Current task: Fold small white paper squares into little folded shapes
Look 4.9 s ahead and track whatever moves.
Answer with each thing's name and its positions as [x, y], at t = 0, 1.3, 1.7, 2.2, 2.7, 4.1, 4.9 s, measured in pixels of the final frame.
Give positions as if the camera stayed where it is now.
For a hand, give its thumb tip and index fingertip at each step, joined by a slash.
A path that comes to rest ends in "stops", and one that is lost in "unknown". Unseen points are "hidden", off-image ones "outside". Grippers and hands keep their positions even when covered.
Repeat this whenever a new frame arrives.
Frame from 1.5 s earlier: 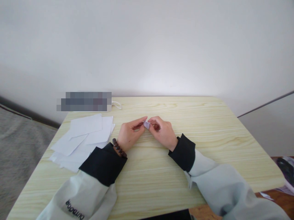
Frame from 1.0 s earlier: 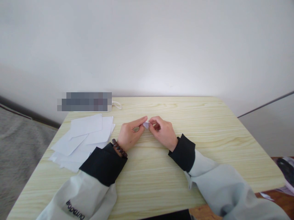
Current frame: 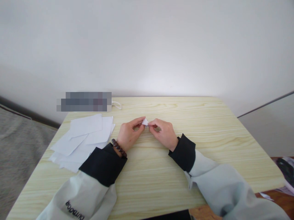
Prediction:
small folded white paper boat: [145, 122] [146, 125] [147, 123] [147, 125] [145, 127] [146, 125] [147, 130]
left hand: [145, 125]/[145, 117] [148, 124]/[146, 121] [148, 124]/[145, 122] [148, 125]/[146, 124] [147, 125]/[146, 123] [149, 128]/[147, 127] [149, 132]/[147, 133]

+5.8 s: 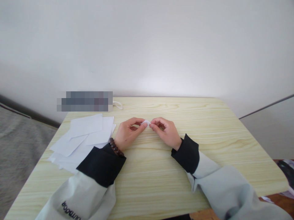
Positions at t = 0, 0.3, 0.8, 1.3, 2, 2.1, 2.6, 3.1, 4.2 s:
small folded white paper boat: [147, 123] [147, 124] [148, 123] [148, 124] [148, 124] [148, 123] [148, 131] [148, 126] [149, 128]
left hand: [148, 124]/[146, 123] [147, 125]/[145, 124] [148, 125]/[147, 125] [148, 126]/[146, 126] [148, 126]/[146, 127] [148, 126]/[145, 125] [149, 127]/[148, 129] [147, 125]/[145, 125] [147, 125]/[147, 125]

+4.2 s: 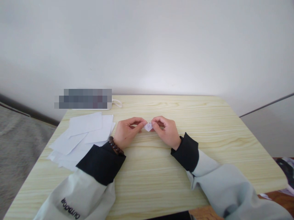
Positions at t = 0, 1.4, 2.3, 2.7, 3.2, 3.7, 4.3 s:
left hand: [147, 123]/[146, 123] [148, 127]/[147, 125] [144, 126]/[146, 126] [146, 126]/[146, 127] [148, 125]/[143, 125] [145, 122]/[140, 121] [146, 126]/[147, 125]

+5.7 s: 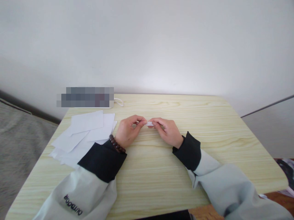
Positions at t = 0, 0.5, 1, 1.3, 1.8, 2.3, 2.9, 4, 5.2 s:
small folded white paper boat: [149, 123] [146, 123] [150, 121] [153, 116] [153, 121] [150, 123] [152, 124] [153, 121] [152, 121]
left hand: [147, 122]/[146, 123] [149, 125]/[145, 122] [148, 122]/[147, 121] [153, 118]/[151, 117] [153, 123]/[151, 122] [151, 125]/[150, 124] [152, 124]/[152, 125] [153, 123]/[154, 121] [151, 123]/[150, 120]
right hand: [154, 123]/[148, 124] [152, 125]/[149, 123] [155, 123]/[148, 121] [158, 118]/[154, 116] [155, 123]/[154, 122] [155, 125]/[152, 123] [156, 124]/[154, 125] [156, 123]/[154, 122] [155, 123]/[153, 121]

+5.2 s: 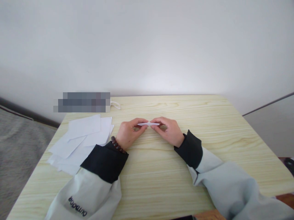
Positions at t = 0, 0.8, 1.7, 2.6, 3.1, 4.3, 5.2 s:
left hand: [148, 126]/[148, 123] [142, 123]/[148, 121] [146, 126]/[148, 125] [148, 128]/[149, 128] [145, 131]/[150, 127] [149, 131]/[147, 129] [148, 128]/[147, 128]
right hand: [152, 126]/[151, 124] [158, 122]/[150, 119] [154, 128]/[152, 129] [154, 128]/[153, 130] [153, 130]/[152, 130] [152, 130]/[150, 129] [151, 129]/[151, 127]

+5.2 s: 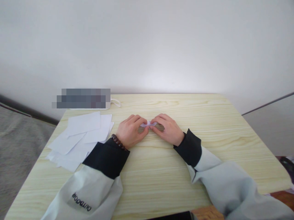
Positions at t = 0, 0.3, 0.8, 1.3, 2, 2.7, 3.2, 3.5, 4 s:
small folded white paper boat: [148, 124] [149, 123] [149, 125] [149, 124] [149, 119] [150, 117] [194, 102] [205, 101] [207, 99]
left hand: [148, 126]/[147, 125] [144, 125]/[145, 122] [148, 128]/[149, 124] [145, 125]/[147, 123] [142, 119]/[143, 119] [143, 120]/[142, 115] [146, 124]/[147, 117] stops
right hand: [151, 127]/[151, 125] [152, 127]/[152, 124] [151, 127]/[150, 125] [153, 126]/[151, 123] [157, 118]/[155, 119] [159, 116]/[156, 117] [201, 102]/[199, 102] [213, 103]/[211, 102] [216, 102]/[216, 99]

